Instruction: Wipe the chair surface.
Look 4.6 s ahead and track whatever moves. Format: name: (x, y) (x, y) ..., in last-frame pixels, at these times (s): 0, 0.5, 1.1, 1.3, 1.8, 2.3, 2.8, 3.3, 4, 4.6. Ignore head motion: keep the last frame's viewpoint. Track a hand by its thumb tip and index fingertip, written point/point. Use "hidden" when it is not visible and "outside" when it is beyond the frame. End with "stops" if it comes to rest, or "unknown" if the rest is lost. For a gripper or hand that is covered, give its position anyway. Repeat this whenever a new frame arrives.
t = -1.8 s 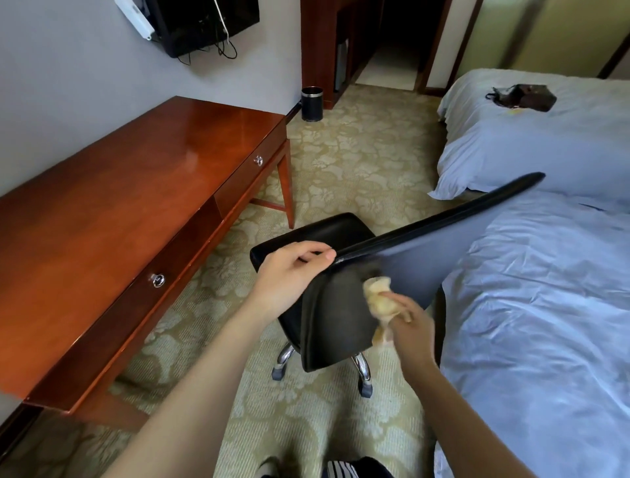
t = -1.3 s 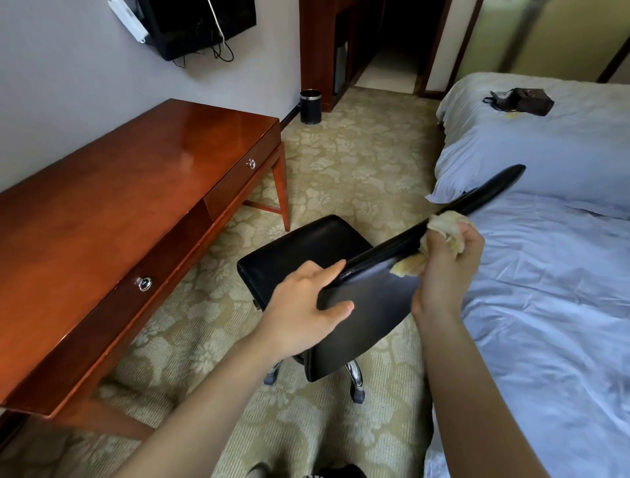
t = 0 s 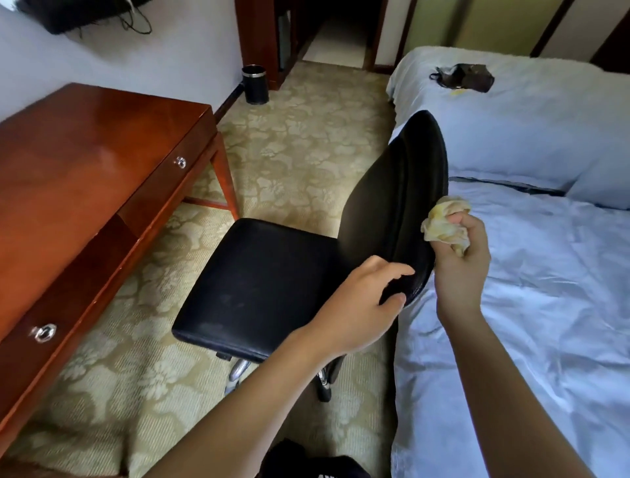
pale yellow rag: (446, 224) (461, 152) (430, 120) (426, 116) (421, 118) (437, 128) (418, 120) (335, 100) (300, 77) (312, 62)
black swivel chair: (330, 271) (369, 237) (372, 217) (367, 216) (373, 205) (393, 208) (374, 196) (305, 178) (277, 130) (314, 91)
left hand: (407, 288)/(416, 259) (465, 203)/(439, 155) (429, 183)/(418, 145) (425, 181)/(414, 142) (418, 185)/(406, 146) (434, 194)/(428, 151) (409, 183)/(403, 144) (318, 157)/(314, 121) (289, 126)/(285, 90) (303, 69)/(291, 83)
right hand: (431, 231)/(449, 220) (448, 147)/(450, 149) (409, 139)/(427, 113) (406, 135)/(426, 106) (403, 135)/(423, 106) (412, 149)/(440, 118) (392, 141)/(419, 110) (313, 117)/(333, 92) (286, 93)/(300, 68) (309, 62)/(309, 51)

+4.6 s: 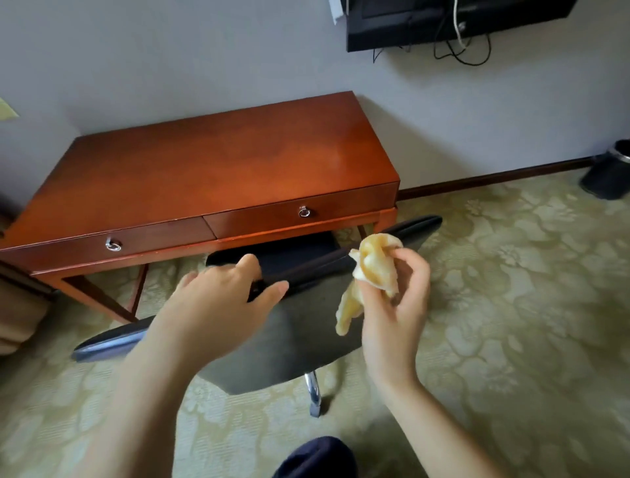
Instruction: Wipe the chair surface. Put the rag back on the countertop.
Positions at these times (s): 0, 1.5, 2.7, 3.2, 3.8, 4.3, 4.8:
pale yellow rag: (372, 271) outside outside outside outside outside outside
left hand: (297, 275)/(281, 270) outside outside outside outside outside outside
right hand: (369, 266)/(392, 250) outside outside outside outside outside outside

